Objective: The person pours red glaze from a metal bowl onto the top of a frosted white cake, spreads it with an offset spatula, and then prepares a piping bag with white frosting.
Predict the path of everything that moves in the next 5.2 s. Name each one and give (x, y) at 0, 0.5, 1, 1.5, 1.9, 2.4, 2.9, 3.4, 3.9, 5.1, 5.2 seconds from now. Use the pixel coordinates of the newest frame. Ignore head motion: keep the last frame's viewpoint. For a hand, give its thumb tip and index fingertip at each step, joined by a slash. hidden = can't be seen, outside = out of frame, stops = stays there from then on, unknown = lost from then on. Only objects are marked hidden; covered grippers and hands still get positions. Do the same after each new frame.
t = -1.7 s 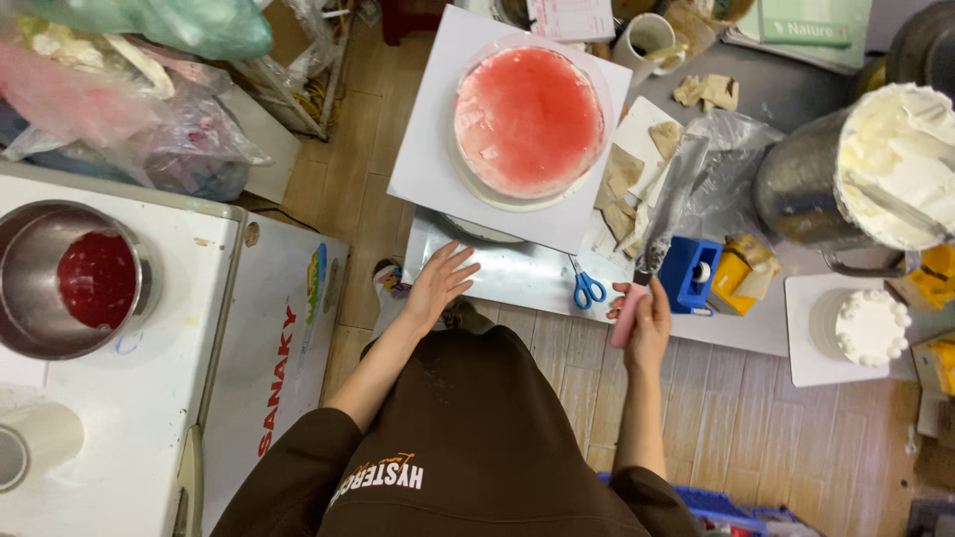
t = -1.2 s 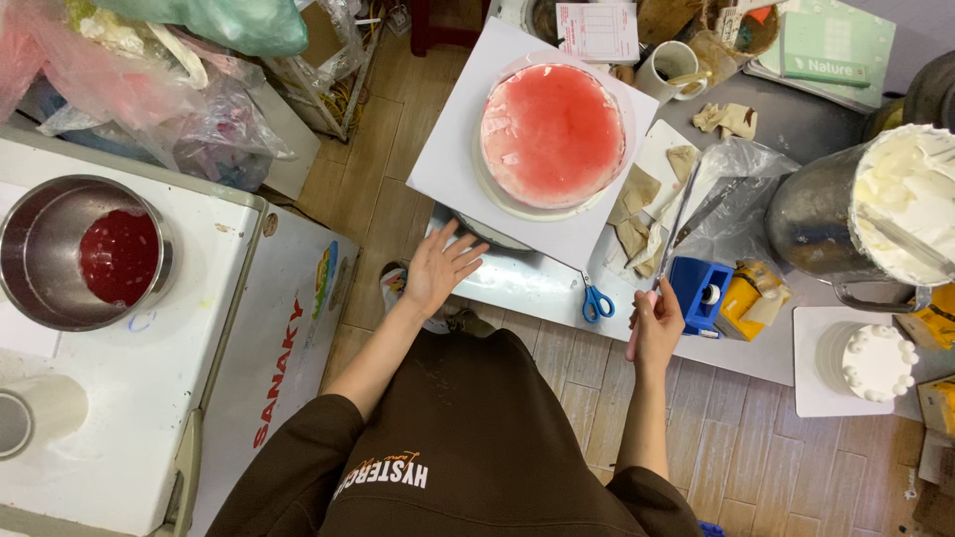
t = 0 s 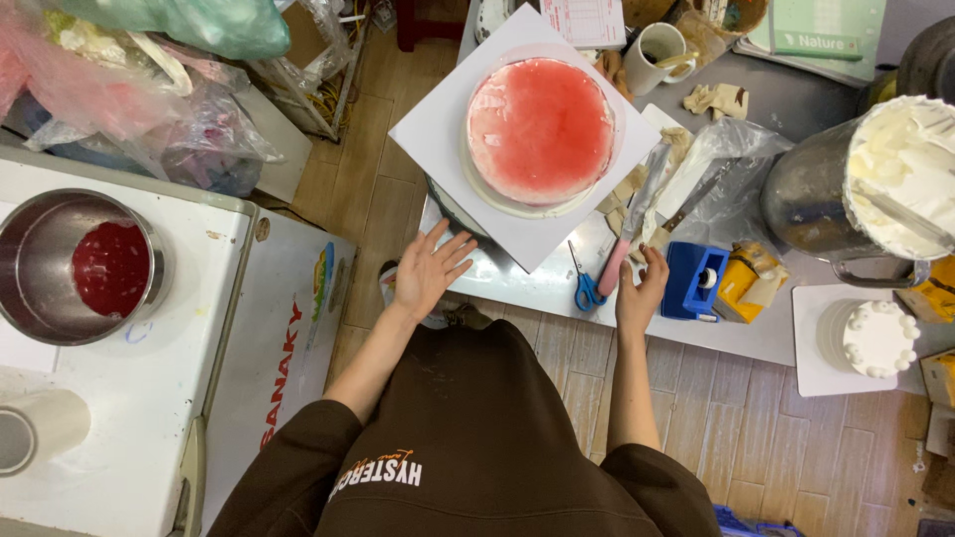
red-glazed cake on white square board: (534, 133) (535, 134) (532, 141) (525, 145) (513, 143) (511, 141) (511, 133) stops
left hand: (419, 233)/(447, 220) (386, 208)/(421, 193) (368, 207)/(403, 190) (369, 217)/(406, 200) (377, 230)/(414, 216) (381, 235)/(417, 226) (408, 241)/(447, 233) (396, 237)/(436, 224) (378, 255)/(415, 239) (467, 317)/(472, 311) (461, 321)/(470, 311)
right hand: (622, 264)/(642, 247) (616, 265)/(628, 249) (615, 263)/(624, 251) (610, 262)/(615, 251) (603, 260)/(602, 252) (595, 258)/(586, 252) (589, 263)/(582, 256) (655, 251)/(662, 239) (632, 178)/(649, 156) (514, 299)/(494, 296) (489, 310)/(486, 293)

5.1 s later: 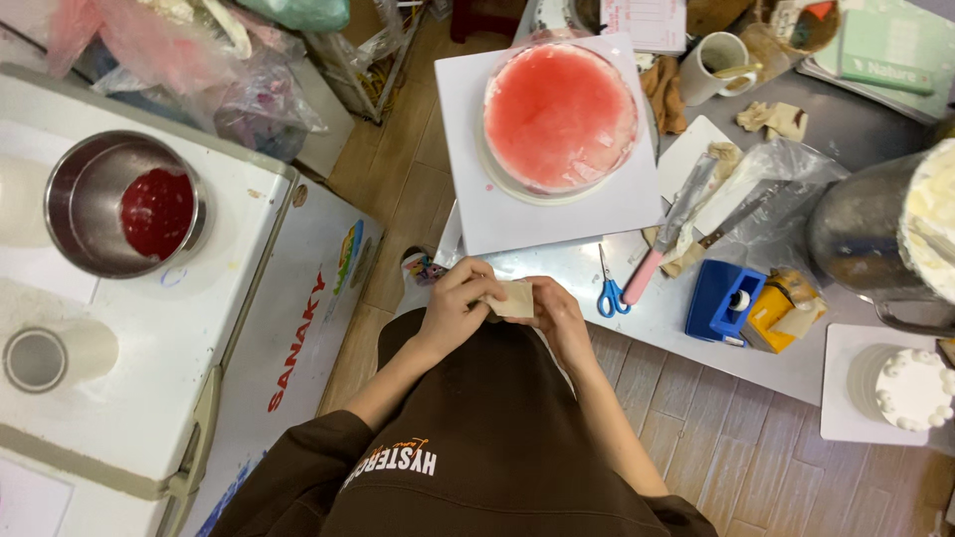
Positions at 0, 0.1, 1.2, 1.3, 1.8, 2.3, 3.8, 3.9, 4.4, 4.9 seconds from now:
folded beige tissue: (513, 298) (519, 291) (567, 248) (571, 247) (565, 234) (559, 236) (558, 229) (558, 228) (535, 259) (564, 234)
left hand: (494, 297)/(500, 292) (488, 301)/(498, 292) (489, 280)/(491, 244) (488, 276)/(489, 241) (478, 247)/(475, 210) stops
right hand: (542, 287)/(522, 282) (515, 295)/(514, 279) (552, 254)/(571, 242) (556, 254)/(578, 232) (566, 244)/(569, 231) (562, 246)/(560, 229) (564, 243)/(558, 224) (564, 243)/(558, 224) (550, 268)/(537, 256) (573, 237)/(567, 228)

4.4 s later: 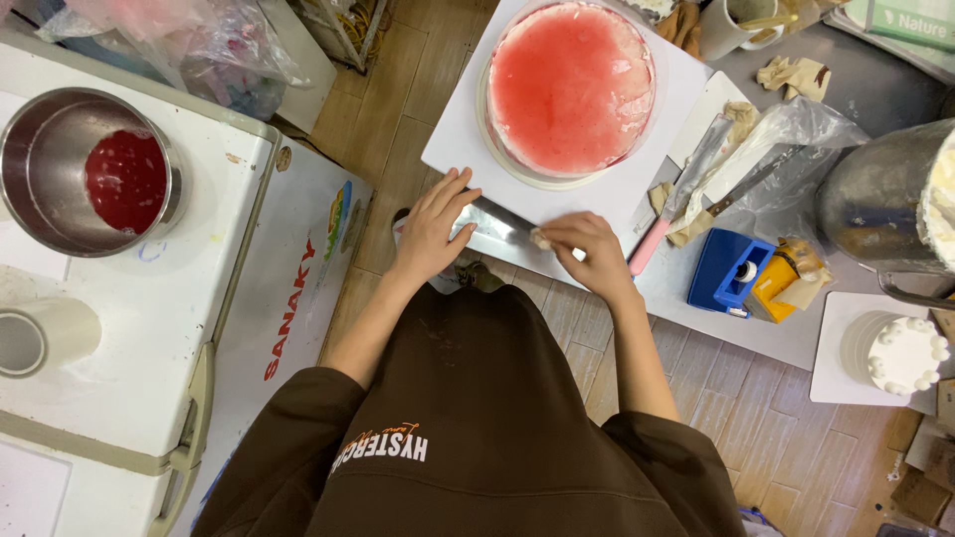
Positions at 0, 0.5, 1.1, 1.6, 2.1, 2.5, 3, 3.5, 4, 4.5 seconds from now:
red-glazed cake on white square board: (569, 94) (569, 94) (569, 94) (567, 94) (558, 88) (560, 82) (561, 75) (570, 90) stops
folded beige tissue: (540, 237) (571, 209) (556, 233) (496, 276) (569, 280) (581, 280) (704, 197) hidden hidden hidden
left hand: (472, 223)/(477, 191) (473, 224)/(478, 193) (472, 224)/(477, 195) (468, 218)/(469, 184) (498, 245)/(503, 212) (514, 260)/(521, 231) (496, 248)/(505, 209) (484, 240)/(485, 215) (485, 242)/(485, 223) (488, 241)/(488, 224)
right hand: (556, 247)/(543, 235) (581, 212)/(575, 203) (576, 239)/(561, 227) (519, 275)/(504, 263) (584, 246)/(579, 233) (605, 241)/(584, 242) (718, 197)/(717, 183) (713, 142)/(758, 115) (643, 64)/(614, 19) (683, 171)/(708, 149)

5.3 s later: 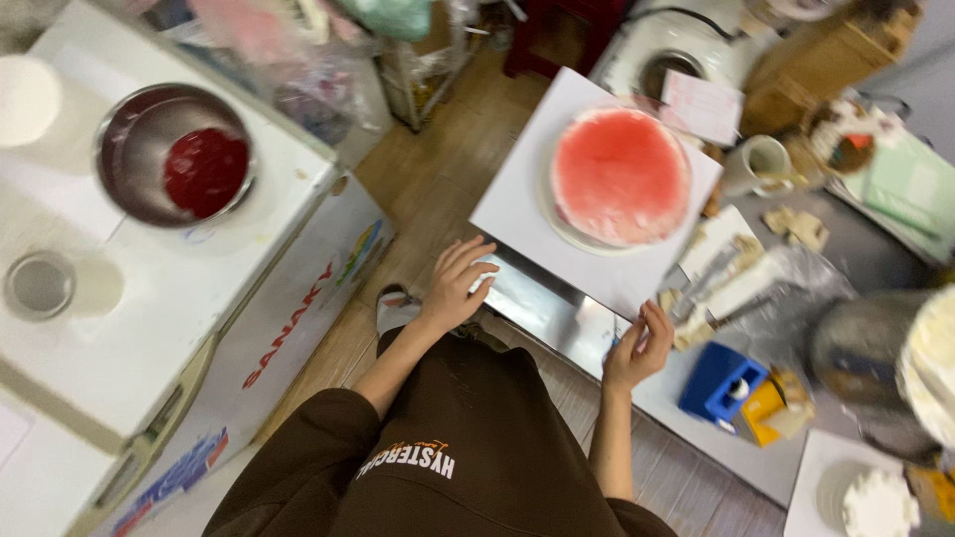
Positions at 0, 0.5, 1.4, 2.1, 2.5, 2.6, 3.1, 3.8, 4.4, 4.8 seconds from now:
metal bowl of red glaze: (176, 155) (176, 155) (192, 149) (235, 168) (309, 184) (337, 206) (419, 282) (564, 357) (699, 428) (713, 416)
blue tape dispenser: (722, 383) (722, 383) (722, 383) (722, 383) (722, 383) (710, 385) (761, 364) (774, 337) stops
yellow tissue pack: (777, 406) (777, 406) (777, 406) (777, 406) (777, 406) (777, 406) (788, 409) (801, 397) stops
left hand: (491, 277)/(495, 270) (385, 276)/(386, 268) (200, 219)/(214, 207) (218, 231)/(247, 220) (278, 249)/(304, 233) (305, 269)/(325, 249) (375, 348)/(388, 318) (487, 385)/(495, 362) (616, 414)/(617, 369) (649, 409)/(651, 368)
right hand: (643, 318)/(645, 308) (570, 266)/(561, 258) (423, 254)/(413, 242) (463, 300)/(459, 285) (649, 388)/(696, 419) (683, 401)/(732, 435) (726, 365)/(741, 396) (707, 374)/(728, 372) (719, 418)/(745, 410) (717, 483)/(699, 450)

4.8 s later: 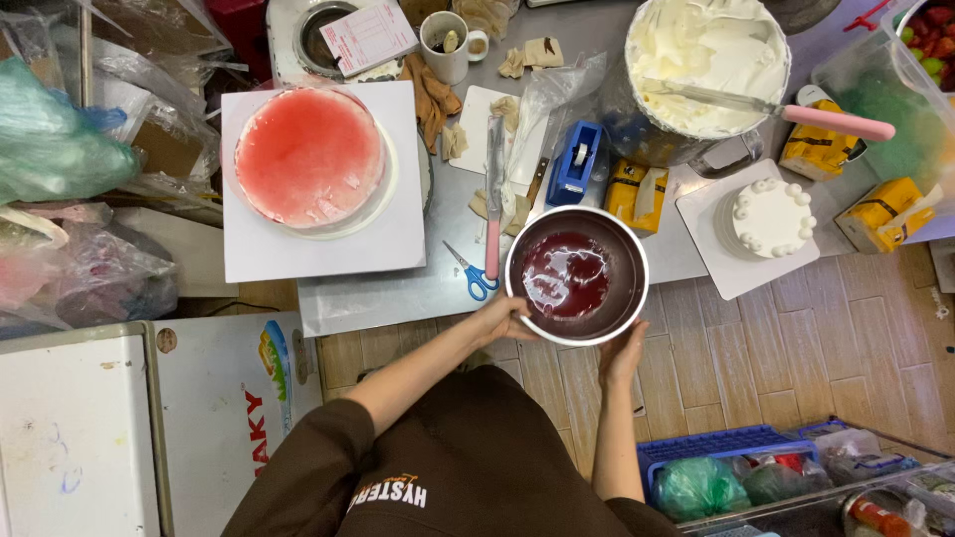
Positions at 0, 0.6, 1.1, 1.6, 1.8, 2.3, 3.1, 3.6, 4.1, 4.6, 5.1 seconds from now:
red-glazed cake on white square board: (312, 163) (312, 163) (312, 163) (312, 163) (320, 174) (292, 187) (309, 181) (315, 180) (282, 171) (271, 175) (260, 180)
metal bowl of red glaze: (576, 276) (586, 254) (588, 263) stops
left hand: (528, 313)/(522, 274) (540, 289)/(528, 250) (423, 299)/(428, 286) (221, 313)/(215, 294) (230, 322)/(214, 294) (278, 323)/(246, 277) (287, 311)/(249, 263) (288, 306)/(252, 260) (268, 305)/(246, 280) (256, 281)/(240, 257) (244, 279)/(240, 270)
right hand: (644, 319)/(622, 300) (612, 310)/(618, 292) (555, 325)/(547, 324) (441, 258)/(443, 254) (443, 264)/(443, 272) (447, 276)/(442, 288) (421, 278)/(412, 276) (425, 277)/(413, 277) (449, 258)/(434, 254) (446, 205)/(447, 198) (409, 186)/(420, 156)

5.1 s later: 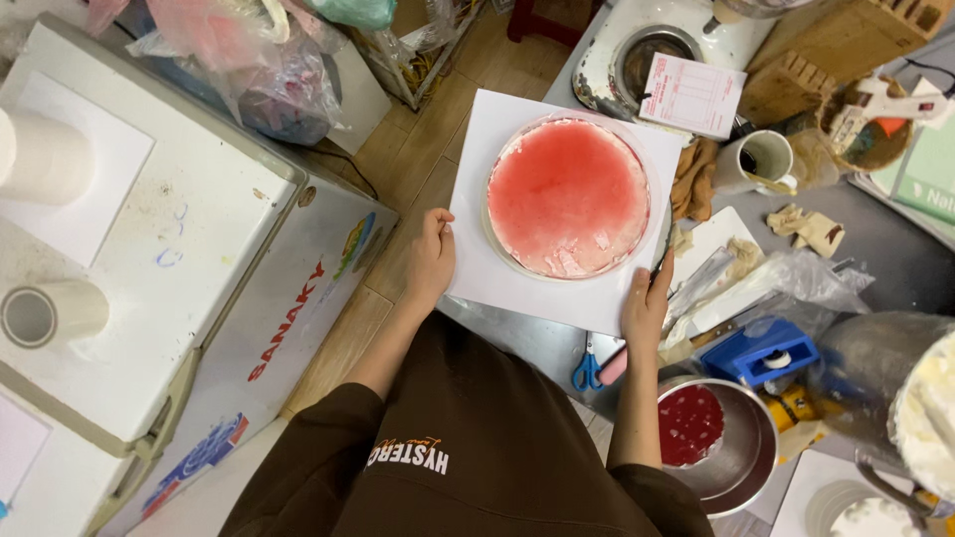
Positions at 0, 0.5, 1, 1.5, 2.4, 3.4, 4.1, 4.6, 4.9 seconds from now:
red-glazed cake on white square board: (566, 201) (568, 201) (570, 202) (568, 204) (556, 222) (384, 213) stops
roll of clear plastic film: (52, 313) (52, 313) (52, 313) (52, 313) (52, 313) (52, 313) (106, 332) (143, 314) (162, 309)
left hand: (446, 227)/(447, 215) (449, 226)/(449, 218) (450, 224)/(450, 216) (450, 222)/(450, 215) (458, 245)/(450, 229) (42, 319)/outside (88, 337)/(91, 318) (127, 305)/(121, 310) (148, 293)/(142, 297)
right hand: (643, 269)/(671, 249) (647, 270)/(672, 250) (648, 272)/(674, 253) (647, 272)/(672, 251) (647, 279)/(673, 258) (210, 264)/(204, 245) (171, 281)/(157, 256) (187, 317)/(176, 291) (227, 334)/(226, 310)

